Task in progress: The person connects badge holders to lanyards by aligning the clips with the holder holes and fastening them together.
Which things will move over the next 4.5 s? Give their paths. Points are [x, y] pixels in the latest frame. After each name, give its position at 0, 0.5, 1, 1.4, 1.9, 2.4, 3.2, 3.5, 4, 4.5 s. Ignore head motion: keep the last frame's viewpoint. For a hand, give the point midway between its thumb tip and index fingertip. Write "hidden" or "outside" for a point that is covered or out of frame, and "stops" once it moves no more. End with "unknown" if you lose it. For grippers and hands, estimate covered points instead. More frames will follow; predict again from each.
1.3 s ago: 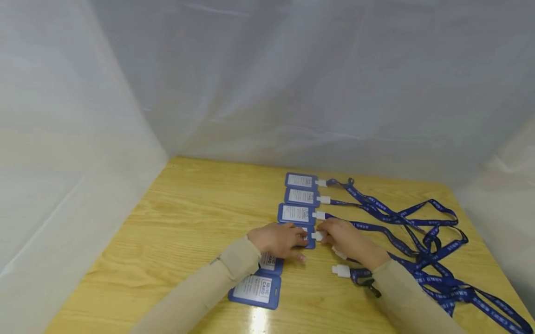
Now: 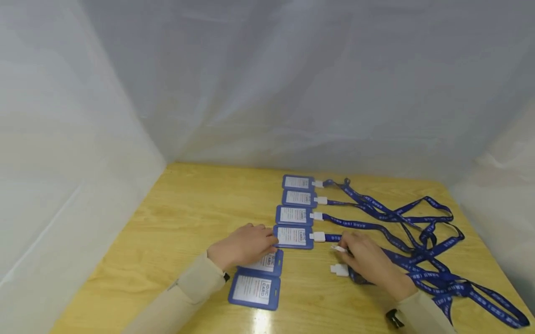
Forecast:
blue badge holder: [263, 263] [262, 260] [262, 260] [266, 261] [274, 261] [279, 262] [291, 263] stops
left hand: [270, 245] [260, 257] [257, 267] [262, 268] [270, 272] [275, 275] [286, 275] [287, 276] [290, 276] [295, 273]
right hand: [330, 250] [326, 253] [324, 254] [323, 251] [321, 252] [320, 253] [310, 260] [310, 261] [308, 259] [312, 256]

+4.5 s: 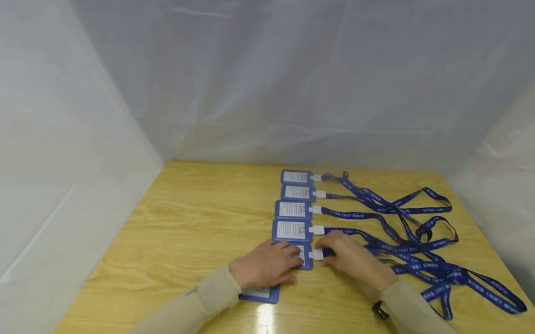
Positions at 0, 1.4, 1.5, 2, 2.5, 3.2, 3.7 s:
blue badge holder: [257, 291] [257, 291] [257, 291] [257, 291] [259, 286] [277, 285] [286, 285]
left hand: [294, 268] [294, 267] [294, 267] [280, 262] [255, 287] [272, 291] [279, 295]
right hand: [311, 250] [331, 265] [331, 265] [331, 259] [326, 262] [320, 270] [311, 279]

